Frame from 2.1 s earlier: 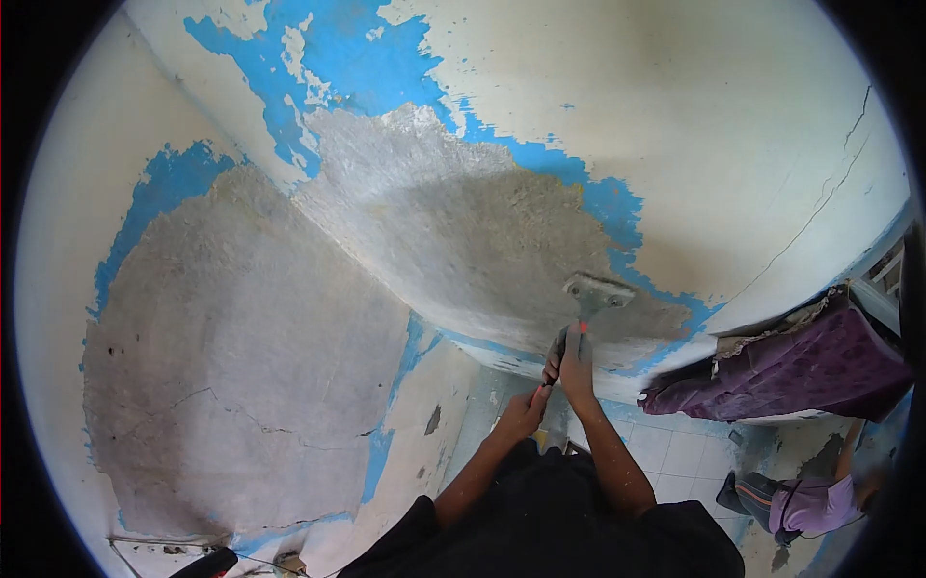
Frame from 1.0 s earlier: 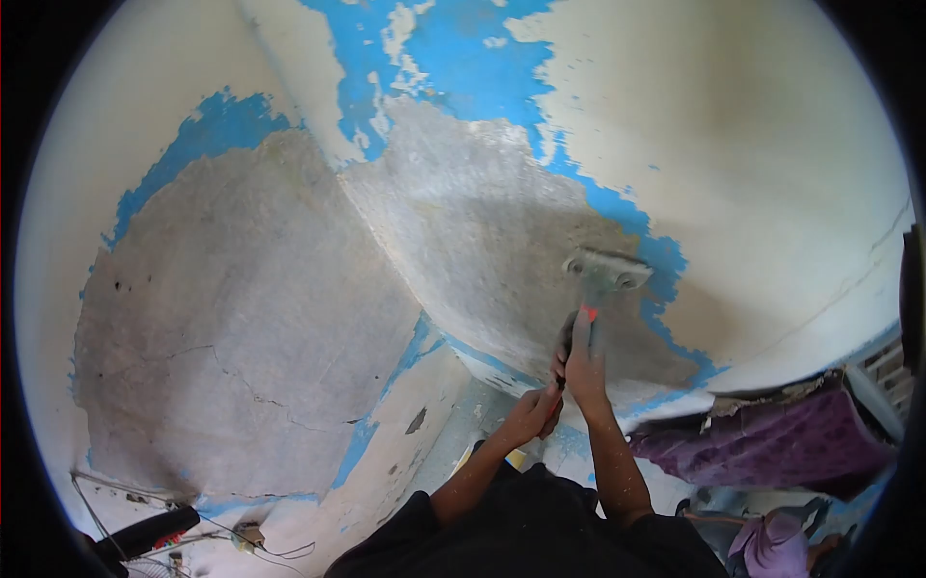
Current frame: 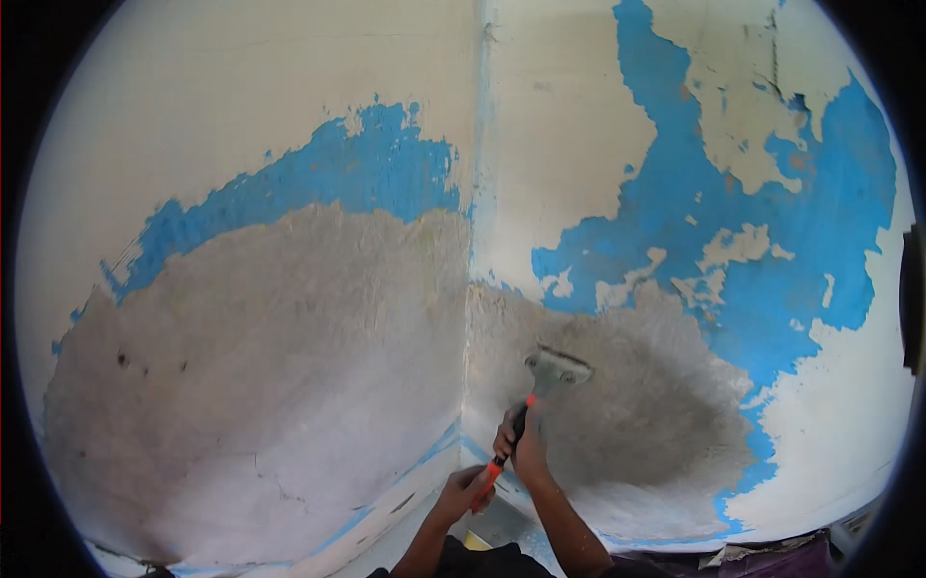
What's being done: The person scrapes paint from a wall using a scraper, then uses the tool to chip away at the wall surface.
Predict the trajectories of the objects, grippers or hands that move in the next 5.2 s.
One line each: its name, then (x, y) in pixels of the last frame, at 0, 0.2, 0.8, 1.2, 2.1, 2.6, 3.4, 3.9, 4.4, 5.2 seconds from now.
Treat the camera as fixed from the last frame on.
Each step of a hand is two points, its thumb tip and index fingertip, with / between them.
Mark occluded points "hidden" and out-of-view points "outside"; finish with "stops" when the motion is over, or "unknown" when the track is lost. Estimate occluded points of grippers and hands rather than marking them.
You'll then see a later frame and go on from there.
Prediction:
paint scraper with orange and black handle: (521, 416) (513, 410) (501, 380) (508, 392) (535, 417) (539, 415) (539, 413) (538, 448) (542, 424) (543, 422)
left hand: (487, 471)/(496, 481) (468, 465)/(487, 468) (449, 437)/(470, 447) (456, 444)/(472, 456) (482, 467)/(487, 490) (482, 468)/(488, 492) (489, 468)/(497, 491) (516, 445)/(535, 443) (543, 401)/(553, 429) (544, 391)/(545, 429)
right hand: (539, 401)/(511, 420) (529, 393)/(503, 411) (516, 351)/(491, 374) (510, 381)/(487, 399) (545, 402)/(517, 422) (540, 411)/(524, 408) (517, 420)/(549, 396) (530, 457)/(521, 455) (489, 501)/(493, 518) (478, 491)/(477, 503)

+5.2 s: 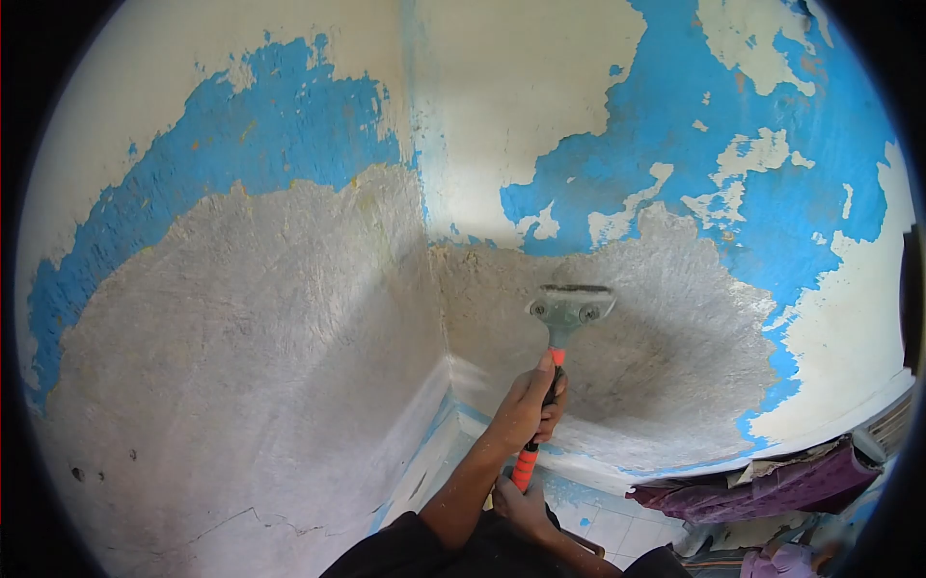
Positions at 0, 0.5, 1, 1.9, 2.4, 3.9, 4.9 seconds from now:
paint scraper with orange and black handle: (550, 384) (550, 373) (537, 364) (518, 358) (530, 334) (565, 355) (560, 384)
left hand: (547, 353)/(557, 394) (544, 338)/(555, 383) (535, 323)/(540, 374) (550, 347)/(525, 373) (563, 325)/(542, 357) (601, 349)/(557, 372) (593, 376)/(552, 394)
right hand: (497, 473)/(500, 486) (498, 468)/(501, 481) (483, 460)/(488, 475) (475, 452)/(481, 465) (487, 435)/(493, 451) (512, 461)/(524, 480) (501, 479)/(509, 496)

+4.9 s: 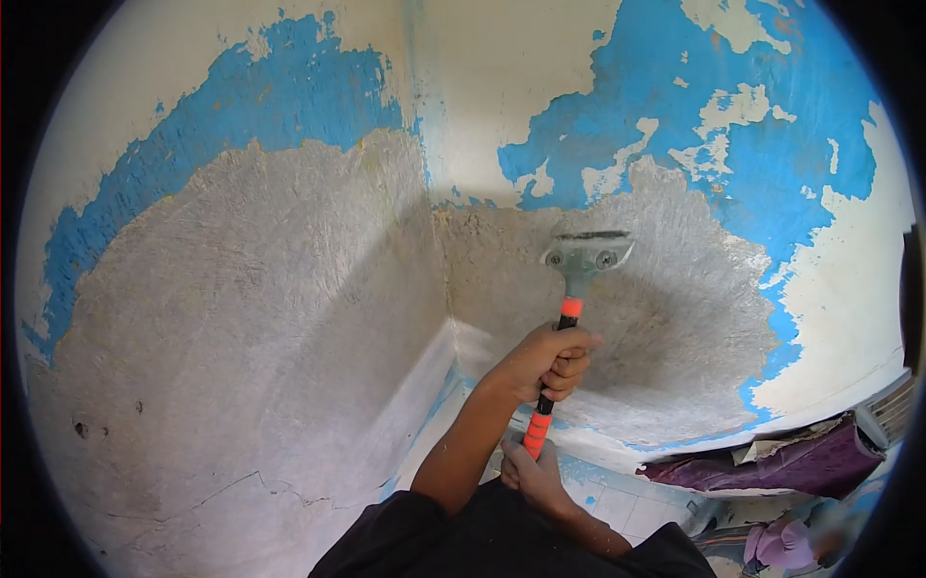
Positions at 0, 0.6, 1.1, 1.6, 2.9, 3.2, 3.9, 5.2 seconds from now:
paint scraper with orange and black handle: (561, 340) (553, 325) (545, 333) (562, 347) (579, 338) (575, 340) (582, 303) (584, 335)
left hand: (593, 330)/(553, 348) (586, 315)/(544, 335) (577, 328)/(540, 344) (597, 340)/(557, 352) (615, 330)/(574, 345) (611, 331)/(569, 346) (619, 302)/(574, 321) (619, 337)/(577, 350)
right hand: (505, 439)/(513, 457) (503, 430)/(513, 448) (499, 434)/(509, 453) (501, 438)/(511, 456) (513, 428)/(522, 448) (512, 429)/(522, 450) (524, 412)/(534, 434) (514, 434)/(523, 453)

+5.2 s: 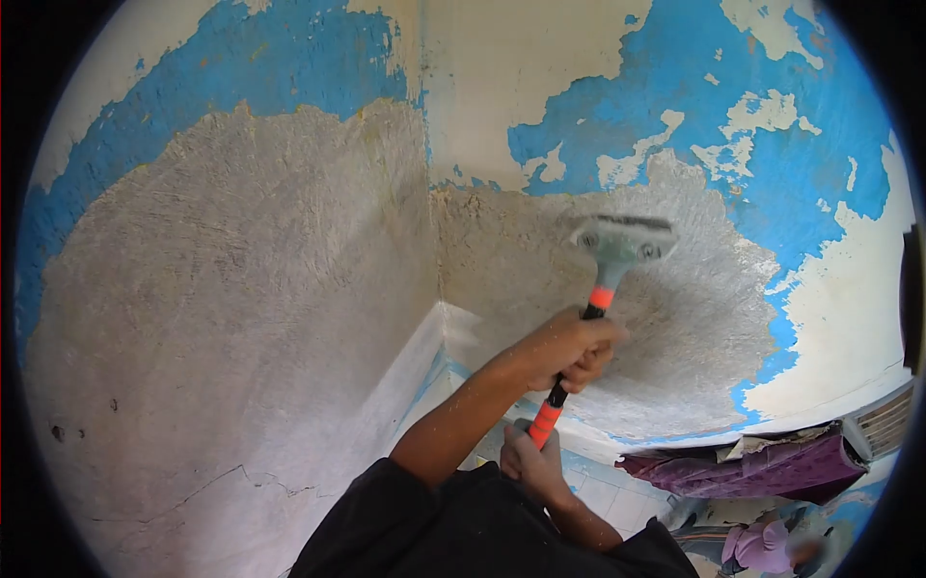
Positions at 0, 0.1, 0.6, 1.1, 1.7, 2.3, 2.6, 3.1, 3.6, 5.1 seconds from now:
paint scraper with orange and black handle: (586, 329) (587, 328) (589, 313) (591, 312) (565, 318) (533, 307) (533, 305) (517, 301) (503, 306) (478, 302)
left hand: (625, 333)/(581, 345) (625, 326)/(585, 336) (628, 316)/(586, 329) (628, 318)/(592, 329) (599, 310)/(560, 325) (567, 298)/(527, 312) (558, 303)/(527, 314) (546, 297)/(514, 308) (533, 305)/(497, 315) (503, 289)/(472, 301)
right hand: (508, 427)/(517, 448) (511, 420)/(519, 442) (516, 414)/(527, 435) (514, 410)/(524, 432) (503, 412)/(515, 430) (477, 399)/(487, 420) (480, 400)/(488, 420) (467, 395)/(473, 414) (450, 392)/(456, 409) (445, 390)/(453, 407)

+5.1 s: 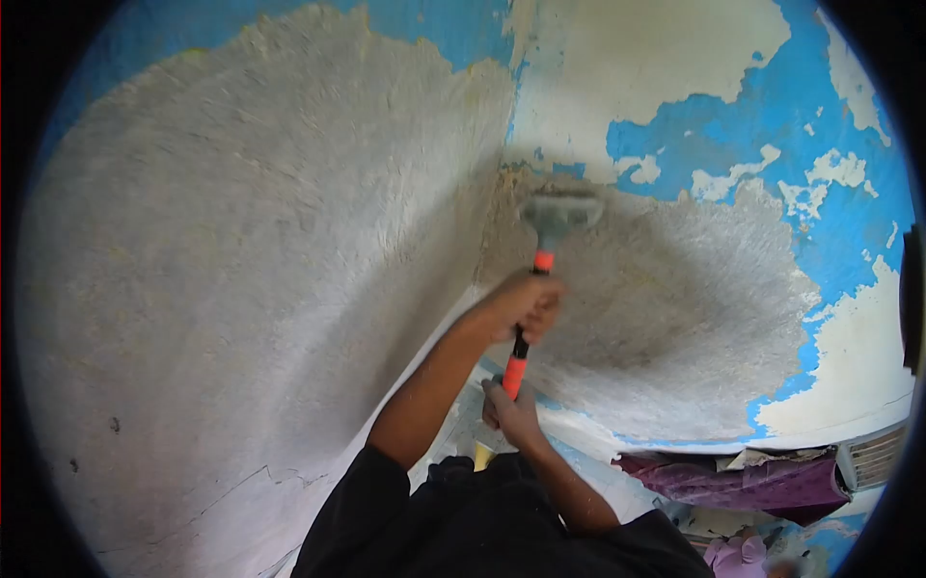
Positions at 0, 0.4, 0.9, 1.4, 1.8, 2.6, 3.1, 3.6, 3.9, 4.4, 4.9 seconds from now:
paint scraper with orange and black handle: (537, 293) (527, 302) (518, 299) (518, 299) (516, 291) (524, 265) (522, 275) (516, 280) (526, 249) (533, 240) (502, 276)
left hand: (570, 284)/(537, 293) (561, 293)/(525, 300) (553, 292)/(520, 298) (550, 293)/(518, 300) (551, 288)/(515, 294) (556, 266)/(523, 271) (555, 277)/(520, 280) (552, 282)/(517, 285) (562, 252)/(519, 254) (571, 245)/(529, 249) (534, 276)/(496, 282)
right hand: (486, 381)/(493, 400) (475, 384)/(484, 402) (461, 375)/(468, 394) (464, 372)/(471, 390) (464, 369)/(471, 387) (462, 347)/(468, 368) (461, 357)/(467, 376) (458, 361)/(463, 381) (457, 339)/(465, 359) (464, 335)/(470, 356) (452, 363)/(458, 382)

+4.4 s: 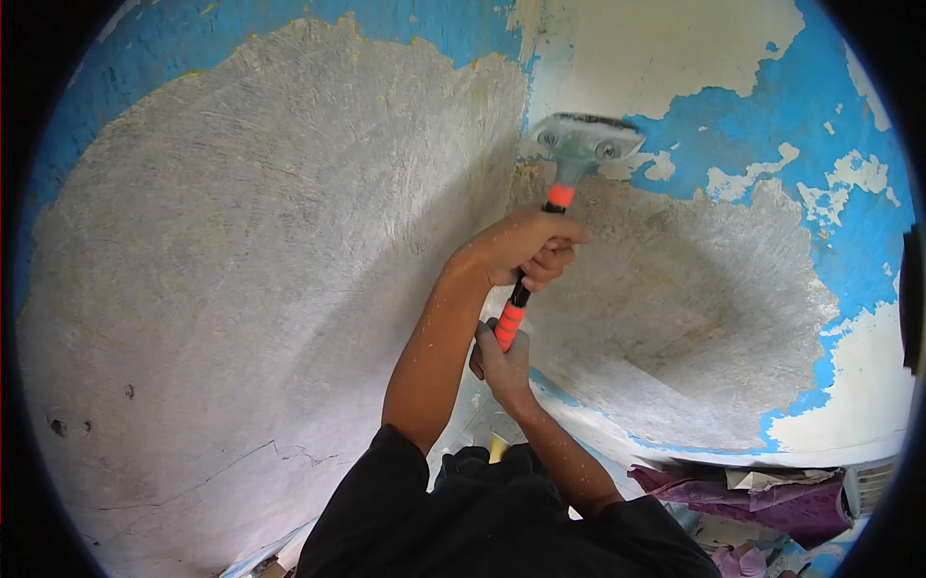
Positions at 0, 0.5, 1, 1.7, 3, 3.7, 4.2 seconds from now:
paint scraper with orange and black handle: (547, 234) (517, 269) (518, 281) (536, 276) (547, 259) (552, 256) (561, 261)
left hand: (583, 241)/(540, 243) (548, 270)/(510, 275) (551, 279)/(515, 283) (569, 279)/(528, 286) (582, 258)/(540, 270) (586, 250)/(544, 263) (592, 254)/(556, 272)
right hand: (477, 326)/(481, 347) (465, 353)/(470, 372) (471, 356)/(476, 371) (494, 360)/(499, 376) (521, 359)/(525, 376) (534, 354)/(540, 372) (546, 355)/(553, 370)

